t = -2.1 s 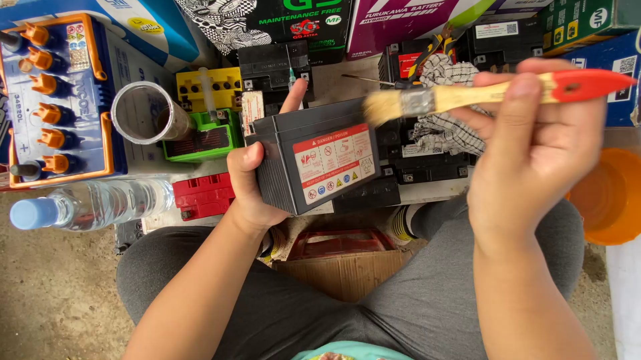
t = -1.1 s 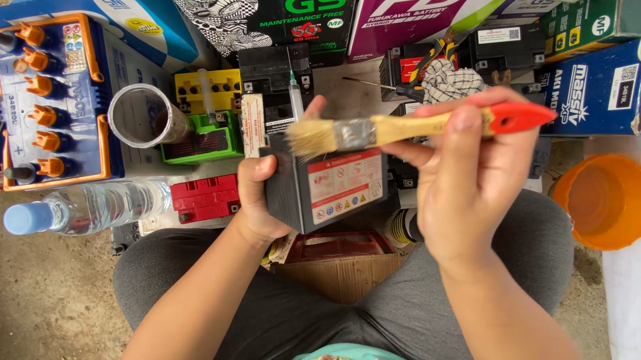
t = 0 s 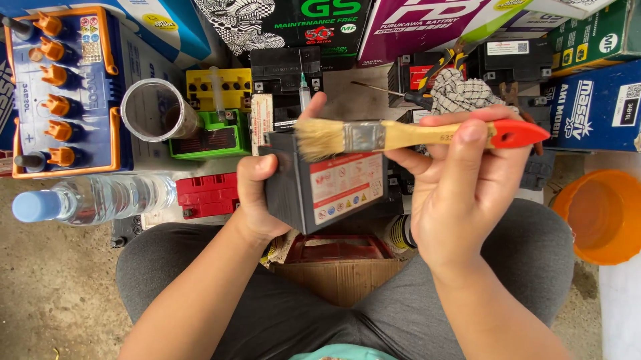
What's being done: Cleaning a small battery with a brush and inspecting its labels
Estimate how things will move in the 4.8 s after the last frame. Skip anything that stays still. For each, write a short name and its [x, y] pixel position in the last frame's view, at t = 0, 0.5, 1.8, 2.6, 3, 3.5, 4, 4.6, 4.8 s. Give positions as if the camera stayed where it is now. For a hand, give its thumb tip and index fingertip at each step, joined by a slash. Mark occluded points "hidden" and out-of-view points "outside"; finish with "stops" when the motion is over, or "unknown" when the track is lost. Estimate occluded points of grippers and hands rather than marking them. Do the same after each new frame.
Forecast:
small black battery with red warning label: [325, 181] [305, 161] [322, 171] [330, 182] [312, 165] [318, 162] [358, 157] [372, 150] [371, 148]
wooden paintbrush with red tip: [419, 136] [466, 125] [430, 123] [413, 136] [461, 118] [477, 112] [539, 134] [442, 89] [433, 89]
left hand: [271, 159]/[324, 97] [231, 144]/[311, 90] [257, 152]/[318, 94] [278, 161]/[331, 105] [247, 147]/[310, 94] [266, 149]/[314, 88] [354, 166]/[328, 89] [375, 161]/[338, 88] [375, 160]/[334, 82]
right hand: [474, 127]/[476, 118] [513, 120]/[517, 113] [479, 115]/[479, 102] [466, 124]/[463, 110] [506, 106]/[511, 100] [508, 95]/[520, 93] [629, 156]/[633, 118] [461, 102]/[481, 92] [450, 100]/[468, 89]

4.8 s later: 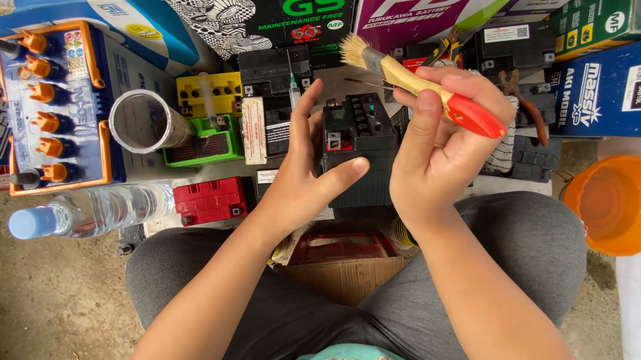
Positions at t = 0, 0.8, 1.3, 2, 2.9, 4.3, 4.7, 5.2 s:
wooden paintbrush with red tip: [415, 85] [442, 119] [464, 179] [477, 207] [395, 238] [426, 258] [365, 248] [378, 225]
left hand: [362, 162]/[318, 81] [376, 207]/[340, 97] [376, 208]/[340, 99] [375, 202]/[338, 97] [374, 206]/[349, 106] [377, 199]/[344, 96] [355, 188]/[349, 105] [340, 192]/[348, 108]
right hand: [433, 96]/[451, 83] [474, 131]/[507, 117] [489, 182]/[526, 180] [527, 235]/[563, 228] [399, 243]/[449, 264] [418, 274]/[434, 278] [368, 284]/[360, 274] [380, 266]/[371, 251]

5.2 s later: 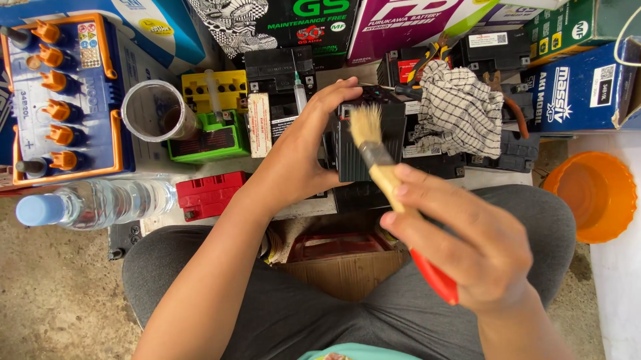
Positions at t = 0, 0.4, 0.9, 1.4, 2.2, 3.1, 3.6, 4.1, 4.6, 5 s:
wooden paintbrush with red tip: [396, 192] [427, 188] [424, 194] [392, 213] [431, 180] [424, 236] [378, 220] [402, 174] [454, 186] [373, 218]
left hand: [348, 177]/[359, 94] [368, 172]/[356, 83] [368, 172]/[354, 80] [350, 168]/[353, 82] [370, 173]/[354, 82] [361, 169]/[357, 84] [364, 171]/[354, 83] [367, 172]/[354, 83] [370, 174]/[357, 84] [347, 169]/[357, 84]
right hand: [399, 228]/[390, 216] [420, 200]/[430, 201] [416, 203]/[425, 207] [388, 236]/[391, 225] [419, 193]/[431, 197] [420, 256]/[421, 248] [385, 242]/[374, 234] [393, 189]/[402, 189] [443, 196]/[462, 199] [364, 231]/[379, 223]

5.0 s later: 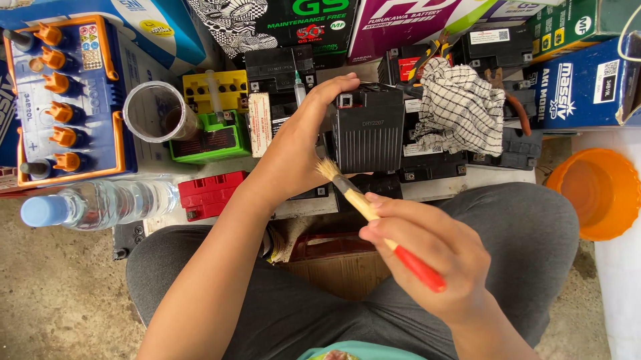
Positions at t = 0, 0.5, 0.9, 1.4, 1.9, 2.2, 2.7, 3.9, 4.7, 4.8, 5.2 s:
wooden paintbrush with red tip: [372, 217] [437, 167] [430, 191] [429, 180] [441, 209] [452, 202] [453, 169] [437, 230] [443, 205] [420, 180] [428, 250]
left hand: [347, 168]/[355, 84] [365, 170]/[355, 86] [343, 173]/[354, 84] [348, 172]/[354, 84] [362, 168]/[356, 86] [360, 169]/[356, 85] [367, 169]/[355, 84] [351, 170]/[355, 83] [359, 170]/[355, 85] stops
right hand: [363, 230]/[377, 222] [432, 173]/[452, 176] [420, 202]/[441, 196] [424, 188]/[447, 189] [433, 219]/[454, 212] [443, 210]/[459, 208] [443, 177]/[464, 174] [428, 245]/[441, 239] [435, 223]/[442, 219] [415, 204]/[413, 193] [414, 270]/[421, 255]

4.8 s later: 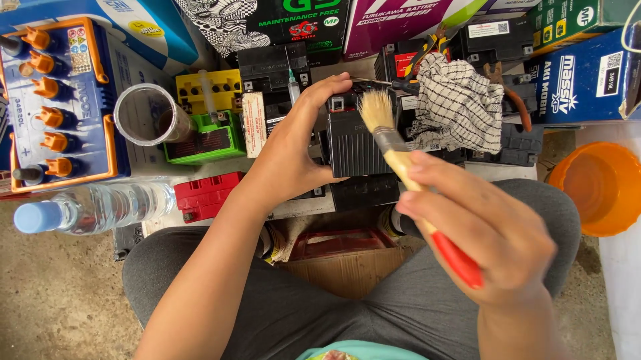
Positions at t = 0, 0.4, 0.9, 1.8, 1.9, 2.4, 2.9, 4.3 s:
wooden paintbrush with red tip: [413, 182] [422, 253] [423, 204] [416, 239] [425, 250] [408, 199] [441, 210] [404, 243]
right hand: [408, 207]/[405, 196] [408, 273]/[415, 258] [416, 233]/[419, 220] [433, 277]/[409, 252] [422, 275]/[419, 256] [415, 237]/[402, 222] [428, 231]/[439, 223] [399, 265]/[400, 252]

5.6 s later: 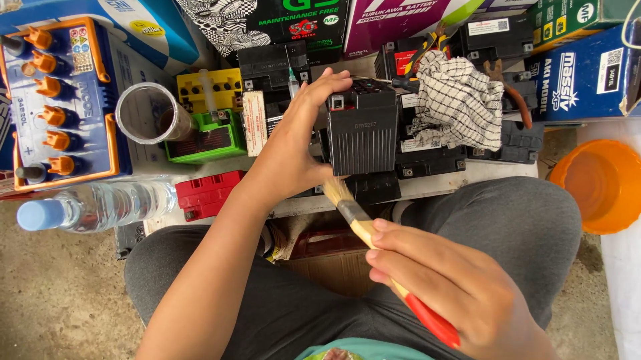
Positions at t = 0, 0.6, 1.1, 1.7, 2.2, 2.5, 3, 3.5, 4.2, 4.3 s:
wooden paintbrush with red tip: [381, 252] [377, 254] [478, 196] [434, 218] [403, 245] [443, 215] [396, 198] [492, 194] [476, 201] [407, 212]
left hand: [357, 167]/[347, 84] [360, 167]/[349, 90] [362, 167]/[348, 85] [363, 174]/[348, 88] [349, 192]/[348, 86] [364, 170]/[347, 88] [360, 165]/[350, 88] [365, 167]/[349, 85] [362, 165]/[349, 85] [345, 164]/[347, 86]
right hand: [376, 280]/[374, 259] [371, 278]/[365, 256] [486, 190]/[489, 191] [440, 215]/[444, 208] [402, 250]/[405, 235] [451, 213]/[451, 209] [402, 205]/[402, 192] [510, 201]/[519, 191] [493, 214]/[514, 205] [416, 229]/[422, 217]

